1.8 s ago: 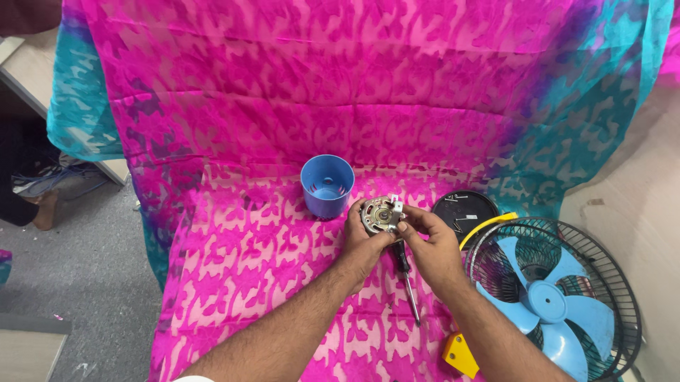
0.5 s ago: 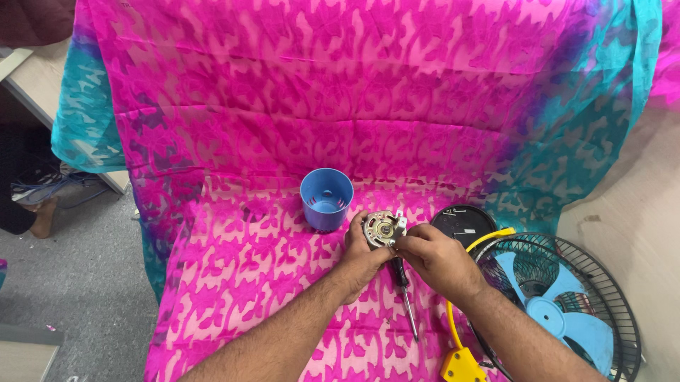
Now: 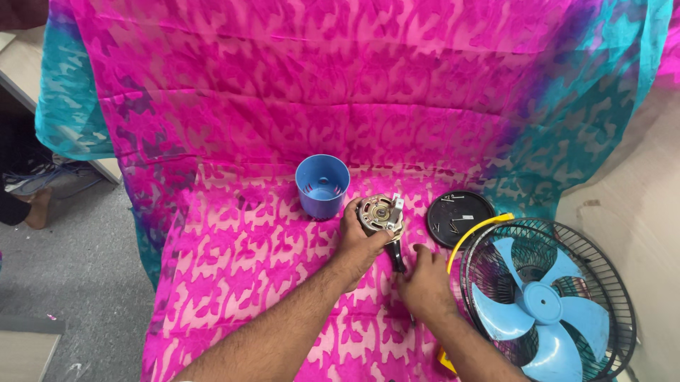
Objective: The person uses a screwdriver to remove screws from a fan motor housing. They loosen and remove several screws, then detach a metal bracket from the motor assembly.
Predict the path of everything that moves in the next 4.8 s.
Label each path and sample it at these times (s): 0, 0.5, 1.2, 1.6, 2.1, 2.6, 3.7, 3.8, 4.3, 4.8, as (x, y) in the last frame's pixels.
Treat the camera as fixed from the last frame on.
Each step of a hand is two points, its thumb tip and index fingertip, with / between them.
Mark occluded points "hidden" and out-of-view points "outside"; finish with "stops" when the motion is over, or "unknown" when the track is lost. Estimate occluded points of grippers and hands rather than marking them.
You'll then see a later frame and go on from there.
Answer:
black-handled screwdriver: (398, 265) (404, 263) (434, 185) (431, 187) (425, 186) (420, 187) (403, 186) stops
right hand: (399, 271)/(418, 239) (399, 266)/(399, 266) (420, 197)/(427, 184) (419, 199)/(425, 188) (411, 203)/(439, 169) (446, 158)/(429, 160) (446, 146)/(443, 126) (443, 144)/(442, 126) (435, 143)/(445, 132) (419, 155)/(437, 135)

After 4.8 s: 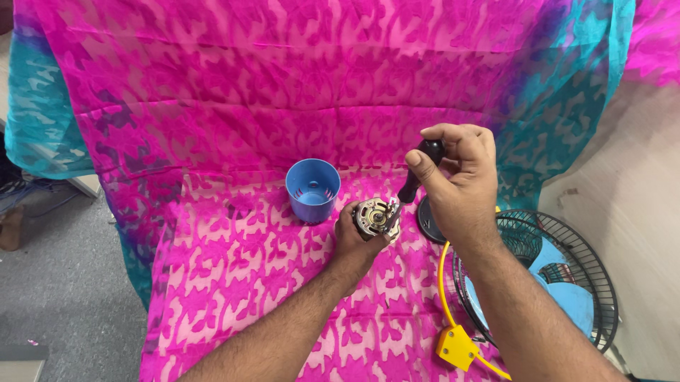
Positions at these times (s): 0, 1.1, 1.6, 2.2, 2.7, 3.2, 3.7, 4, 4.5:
right hand: (411, 156)/(427, 136) (439, 153)/(444, 131) (425, 152)/(423, 130) (415, 155)/(431, 134) (409, 155)/(427, 137) (426, 151)/(434, 124) (440, 157)/(445, 122) (427, 152)/(433, 130) (435, 148)/(445, 114)

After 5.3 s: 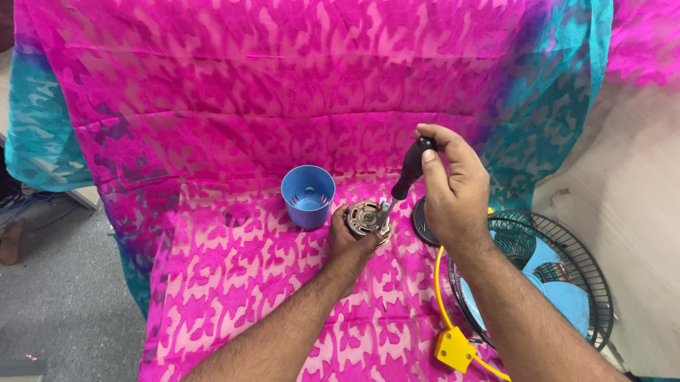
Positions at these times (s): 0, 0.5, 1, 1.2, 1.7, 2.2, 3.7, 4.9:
right hand: (424, 150)/(420, 128) (422, 150)/(424, 137) (405, 157)/(422, 137) (432, 154)/(433, 132) (422, 154)/(419, 132) (408, 153)/(423, 133) (424, 153)/(435, 119) (423, 150)/(437, 114)

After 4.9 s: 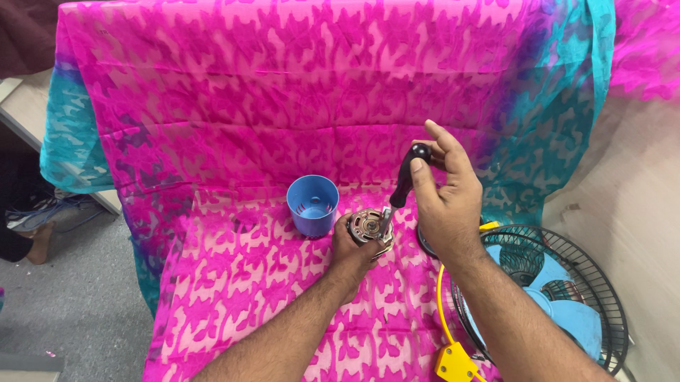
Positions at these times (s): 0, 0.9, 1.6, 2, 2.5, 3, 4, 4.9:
black-handled screwdriver: (402, 193) (402, 192) (403, 198) (405, 197) (402, 196) (402, 195) (398, 264) (394, 272)
right hand: (416, 164)/(429, 130) (418, 160)/(418, 142) (407, 161)/(420, 146) (409, 164)/(420, 144) (415, 163)/(432, 130) (413, 163)/(410, 135) (390, 284)/(402, 278) (390, 233)/(395, 227)

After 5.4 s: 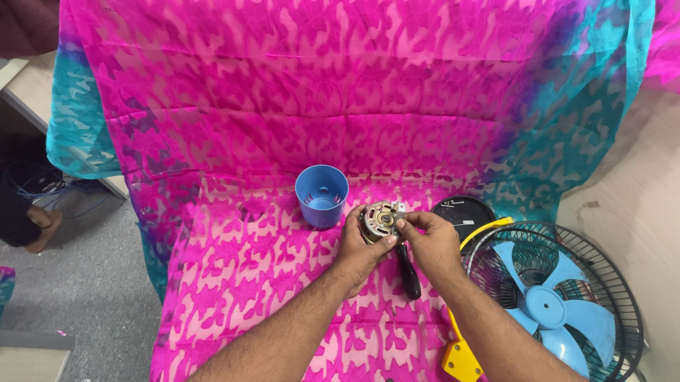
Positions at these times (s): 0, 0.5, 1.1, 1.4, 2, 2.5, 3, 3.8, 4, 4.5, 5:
black-handled screwdriver: (405, 263) (405, 263) (405, 263) (405, 263) (405, 263) (405, 263) (405, 263) (405, 263) (405, 263) (406, 259) (425, 227)
right hand: (399, 224)/(403, 219) (400, 231)/(404, 226) (398, 232)/(404, 227) (398, 234)/(399, 228) (401, 234)/(407, 231) (400, 242)/(404, 230) (402, 237)/(406, 230) (393, 232)/(385, 214) (395, 230)/(386, 215) (396, 268)/(411, 245) (426, 234)/(443, 222)

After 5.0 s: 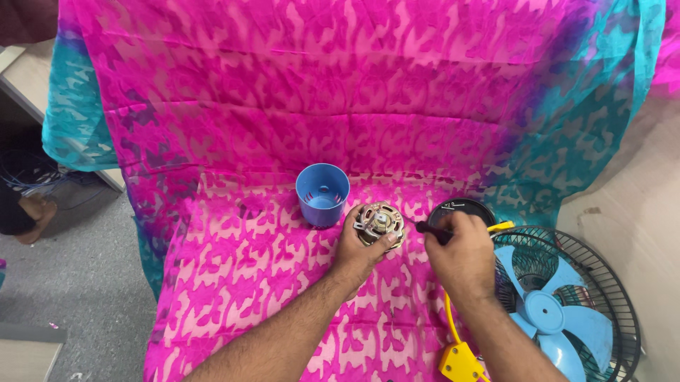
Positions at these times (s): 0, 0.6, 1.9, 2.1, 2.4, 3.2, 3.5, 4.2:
black-handled screwdriver: (427, 228) (428, 225) (425, 191) (426, 194) (423, 194) (424, 194) (423, 199) (432, 205)
right hand: (428, 235)/(445, 224) (413, 226)/(427, 218) (421, 170)/(457, 133) (424, 159)/(455, 139) (437, 162)/(449, 135) (442, 158)/(463, 130) (431, 153)/(449, 139) (456, 147)/(460, 151)

